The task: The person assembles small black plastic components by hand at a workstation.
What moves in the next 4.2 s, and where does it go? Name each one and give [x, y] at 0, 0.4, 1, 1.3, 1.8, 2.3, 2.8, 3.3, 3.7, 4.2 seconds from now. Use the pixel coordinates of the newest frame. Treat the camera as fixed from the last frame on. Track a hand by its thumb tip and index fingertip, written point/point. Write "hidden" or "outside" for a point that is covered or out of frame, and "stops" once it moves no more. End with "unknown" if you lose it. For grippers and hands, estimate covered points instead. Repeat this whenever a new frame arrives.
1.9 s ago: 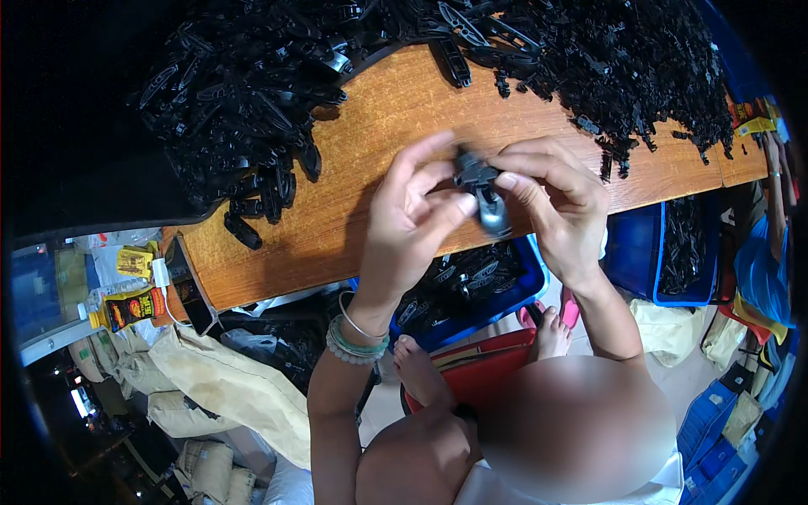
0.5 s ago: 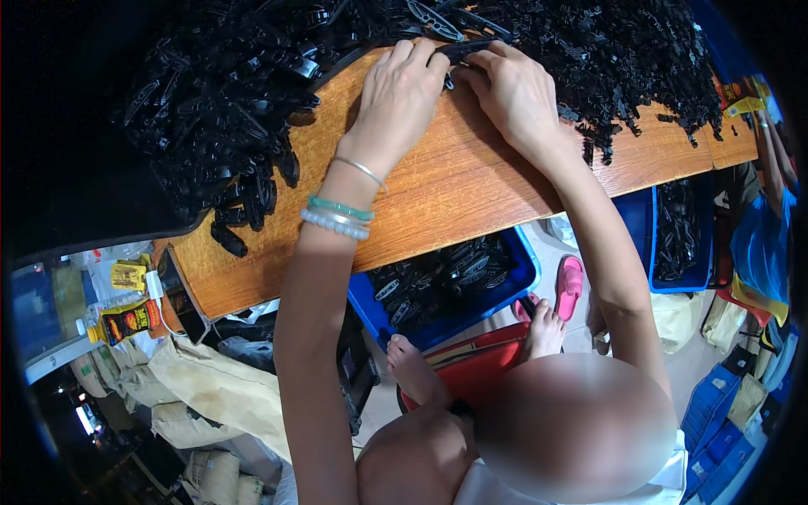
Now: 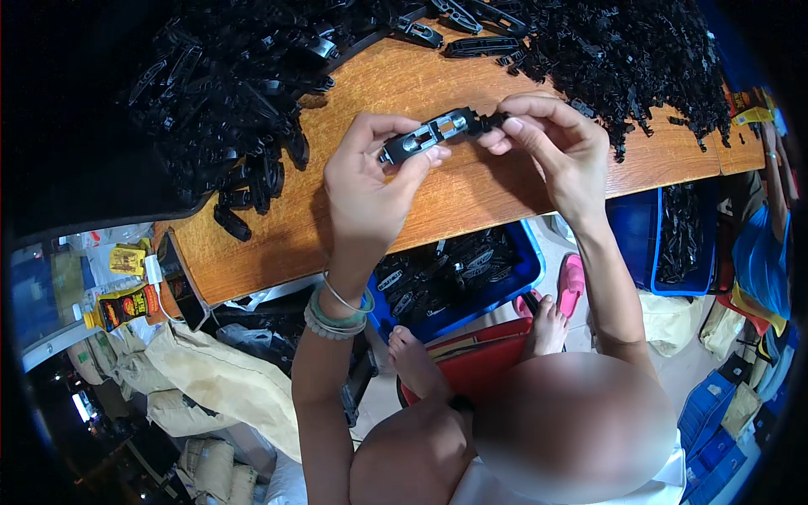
black oval plastic shell: [425, 135] [445, 158] [468, 179] [465, 170] [459, 266] hidden hidden hidden hidden hidden
black oval plastic shell: [481, 47] [481, 47] [481, 47] [481, 47] [481, 47] [478, 81] [410, 134] [443, 136] [473, 166] [458, 191]
small black toothed insert: [486, 122] [475, 149] [485, 170] hidden hidden hidden hidden hidden hidden hidden
small black toothed insert: hidden hidden hidden hidden hidden hidden [518, 118] [521, 120] [480, 155] [475, 178]
left hand: [430, 148]/[416, 125] [449, 172]/[441, 146] [477, 194]/[467, 160] [472, 182]/[466, 160] [475, 112]/[474, 96] [462, 93]/[465, 70] [427, 165]/[407, 135] [441, 161]/[427, 149] [469, 176]/[459, 145] [480, 201]/[477, 170]
right hand: [511, 122]/[498, 105] [501, 148]/[495, 131] [513, 168]/[506, 154] [507, 177]/[503, 156] [489, 250]/[483, 243] [521, 103]/[512, 82] [537, 133]/[538, 121] [539, 126]/[536, 127] [501, 154]/[495, 149] [495, 179]/[494, 168]

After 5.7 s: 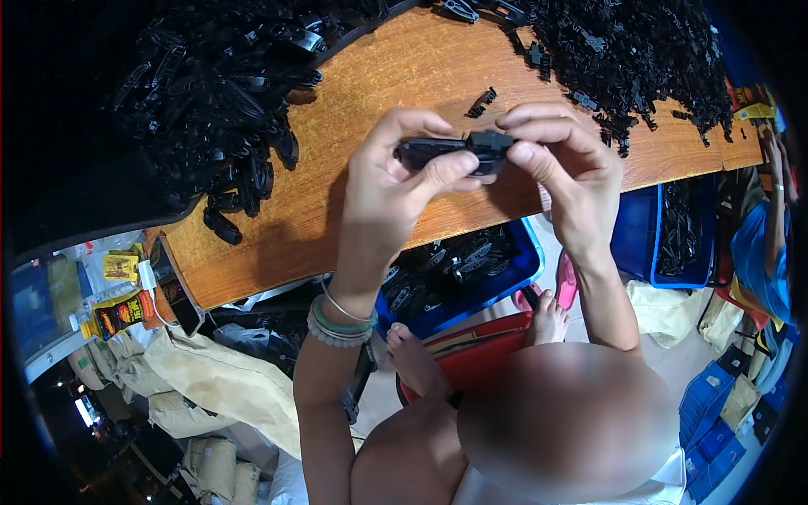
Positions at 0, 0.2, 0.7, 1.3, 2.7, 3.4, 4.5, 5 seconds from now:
black oval plastic shell: [444, 154] [450, 168] [463, 175] [476, 180] hidden hidden hidden hidden
black oval plastic shell: hidden hidden hidden hidden [472, 110] [449, 167] hidden hidden
black oval plastic shell: hidden hidden hidden hidden [455, 60] [455, 60] [457, 56] [433, 118]
small black toothed insert: [490, 143] [483, 162] [496, 166] hidden hidden hidden hidden hidden
small black toothed insert: [481, 102] [481, 102] [481, 102] [481, 102] [508, 119] [475, 162] hidden hidden
small black toothed insert: hidden hidden hidden hidden hidden [498, 72] [496, 73] [506, 99]
left hand: [473, 157]/[449, 117] [480, 185]/[474, 143] [480, 186]/[477, 153] [474, 186]/[484, 160] [462, 147]/[454, 117] [461, 185]/[449, 152] [446, 65]/[436, 40] [431, 127]/[410, 103]
right hand: [513, 148]/[507, 127] [507, 163]/[502, 154] [514, 171]/[519, 159] [506, 191]/[504, 164] [518, 136]/[520, 126] [507, 167]/[511, 157] [515, 100]/[501, 79] [527, 96]/[502, 61]

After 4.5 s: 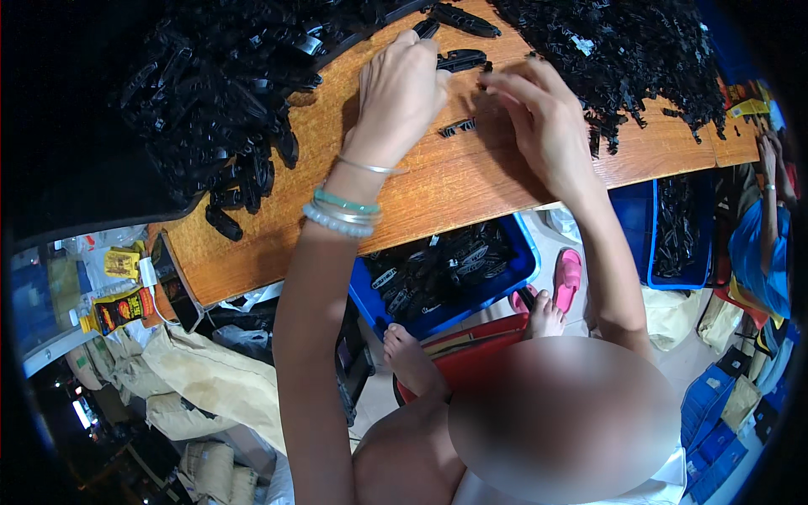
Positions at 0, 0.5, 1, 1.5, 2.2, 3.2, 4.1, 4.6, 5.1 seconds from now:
black oval plastic shell: [452, 61] [427, 117] [438, 152] [451, 171] hidden hidden hidden hidden hidden
black oval plastic shell: [424, 29] [424, 29] [424, 29] [424, 29] [437, 64] [458, 170] hidden hidden hidden
black oval plastic shell: [463, 20] [463, 20] [463, 20] [463, 20] [463, 20] [463, 20] [487, 81] [467, 133] [456, 155]
small black toothed insert: [486, 74] [489, 95] [456, 141] hidden hidden hidden hidden hidden hidden
small black toothed insert: [457, 128] [457, 128] [457, 128] [457, 128] [476, 128] hidden hidden hidden hidden
small black toothed insert: [531, 113] [531, 113] [531, 113] [531, 113] [531, 113] [531, 113] [531, 99] [503, 123] [480, 149]
left hand: [442, 69]/[432, 46] [425, 127]/[406, 104] [466, 165]/[450, 134] [455, 166]/[457, 136] [427, 81]/[429, 58] [463, 184]/[455, 158] [492, 92]/[472, 85] [487, 158]/[472, 121] [479, 173]/[474, 144]
right hand: [508, 102]/[494, 81] [515, 95]/[491, 63] [484, 142]/[478, 129] [499, 181]/[488, 155] [489, 148]/[495, 131] [487, 178]/[486, 147] [541, 114]/[538, 97] [526, 132]/[516, 120] [507, 152]/[513, 142]

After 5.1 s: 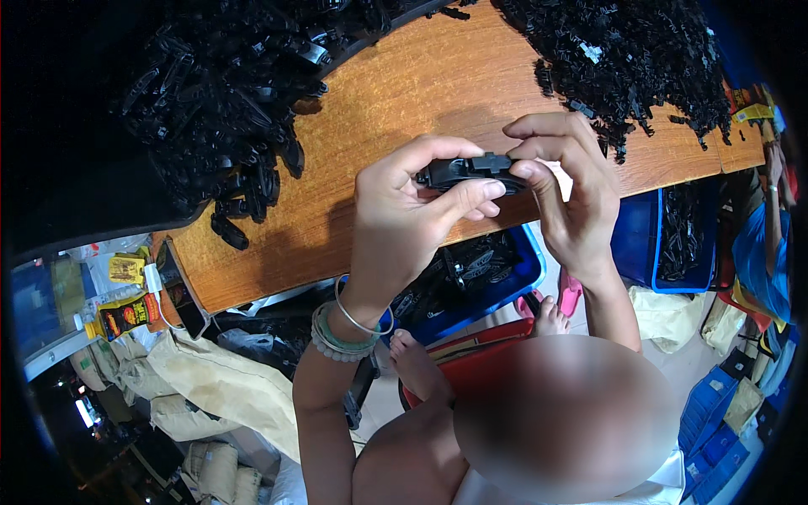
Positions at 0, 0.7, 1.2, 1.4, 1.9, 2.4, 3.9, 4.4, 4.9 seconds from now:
black oval plastic shell: [467, 174] [459, 209] hidden hidden hidden hidden hidden hidden hidden
black oval plastic shell: hidden hidden hidden [257, 101] [257, 98] [397, 177] [397, 191] [418, 205] hidden
small black toothed insert: [454, 14] [454, 14] [454, 14] [462, 9] [460, 60] [411, 168] hidden hidden hidden
left hand: [488, 186]/[483, 157] [468, 222]/[467, 197] [269, 129]/[249, 141] [282, 106]/[252, 129] [276, 108]/[254, 125] [404, 187]/[374, 154] [412, 207]/[400, 184] [421, 214]/[407, 189] [296, 141]/[280, 123]
right hand: [515, 165]/[522, 155] [490, 219]/[487, 186] [460, 84]/[457, 77] [469, 10]/[474, 1] [459, 64]/[459, 52] [428, 162]/[417, 160] [435, 203]/[422, 172] [451, 207]/[438, 179] [630, 120]/[631, 97]

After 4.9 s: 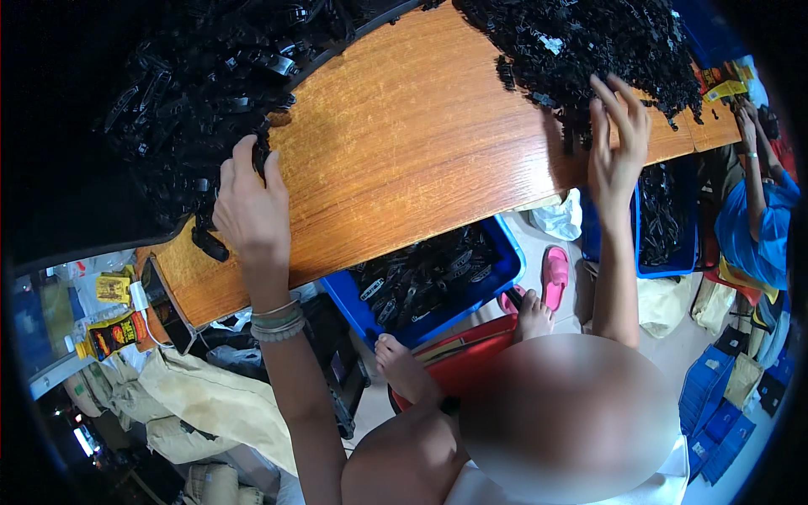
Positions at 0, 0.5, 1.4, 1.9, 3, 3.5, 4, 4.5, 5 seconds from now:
black oval plastic shell: [261, 154] [291, 201] [346, 198] [349, 230] hidden hidden hidden hidden hidden
black oval plastic shell: hidden [314, 130] [314, 130] [314, 130] [292, 172] [322, 206] [329, 204] hidden hidden
black oval plastic shell: hidden hidden hidden hidden hidden hidden hidden [300, 84] [315, 102]
small black toothed insert: hidden hidden [442, 157] [383, 217] hidden hidden hidden hidden hidden
small black toothed insert: hidden hidden [345, 124] [345, 124] hidden [334, 170] hidden hidden hidden
bunch of small black inserts: [574, 76] [461, 68] [401, 104] stops
left hand: [266, 154]/[250, 137] [297, 192]/[289, 171] [349, 226]/[338, 196] [380, 238]/[371, 208] [314, 171]/[287, 158] [342, 211]/[329, 185] [343, 211]/[335, 189] [308, 114]/[300, 97] [310, 116]/[290, 103]
right hand: [591, 106]/[590, 83] [443, 121]/[453, 91] [469, 157]/[456, 131] [409, 214]/[403, 201] [366, 115]/[359, 102] [352, 167]/[333, 155] [369, 198]/[355, 174] [417, 254]/[408, 248] [372, 87]/[362, 80]

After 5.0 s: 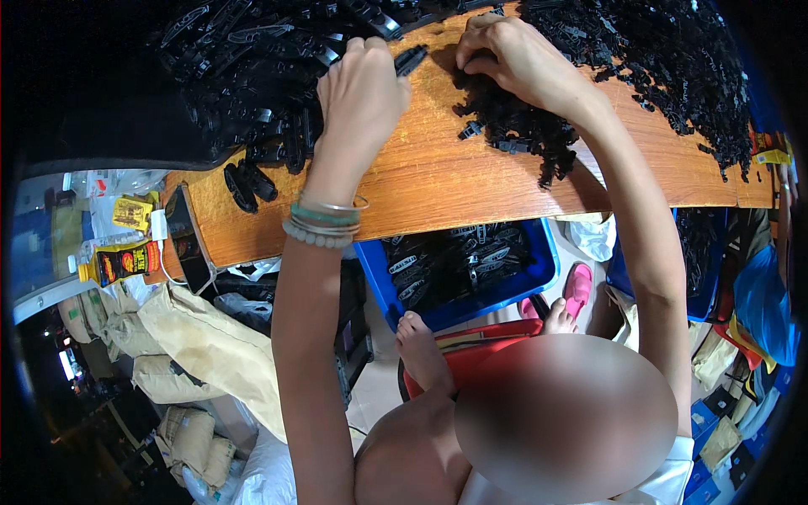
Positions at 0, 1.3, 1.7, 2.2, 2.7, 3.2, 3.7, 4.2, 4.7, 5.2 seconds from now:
black oval plastic shell: [407, 61] [416, 145] [463, 179] hidden hidden hidden hidden hidden hidden hidden
black oval plastic shell: hidden [431, 89] [431, 89] [444, 95] [435, 138] [477, 156] [456, 157] [453, 169] hidden hidden
black oval plastic shell: hidden [365, 90] [365, 90] [365, 90] [365, 90] [365, 90] [365, 90] [365, 90] [365, 90] [369, 107]
small black toothed insert: hidden hidden hidden hidden hidden [491, 143] [469, 148] hidden hidden hidden
left hand: [397, 73]/[379, 55] [430, 145]/[424, 127] [457, 172]/[464, 149] [424, 102]/[428, 76] [449, 168]/[418, 145] [478, 186]/[456, 156] [467, 166]/[454, 144] [454, 182]/[443, 156] [378, 125]/[374, 123] [387, 140]/[371, 132]
right hand: [470, 61]/[462, 52] [461, 136]/[456, 115] [499, 183]/[489, 160] [530, 162]/[527, 148] [520, 162]/[514, 138] [506, 152]/[497, 129] [496, 148]/[484, 130] [489, 183]/[487, 151] [464, 272]/[458, 258] [458, 140]/[456, 125]

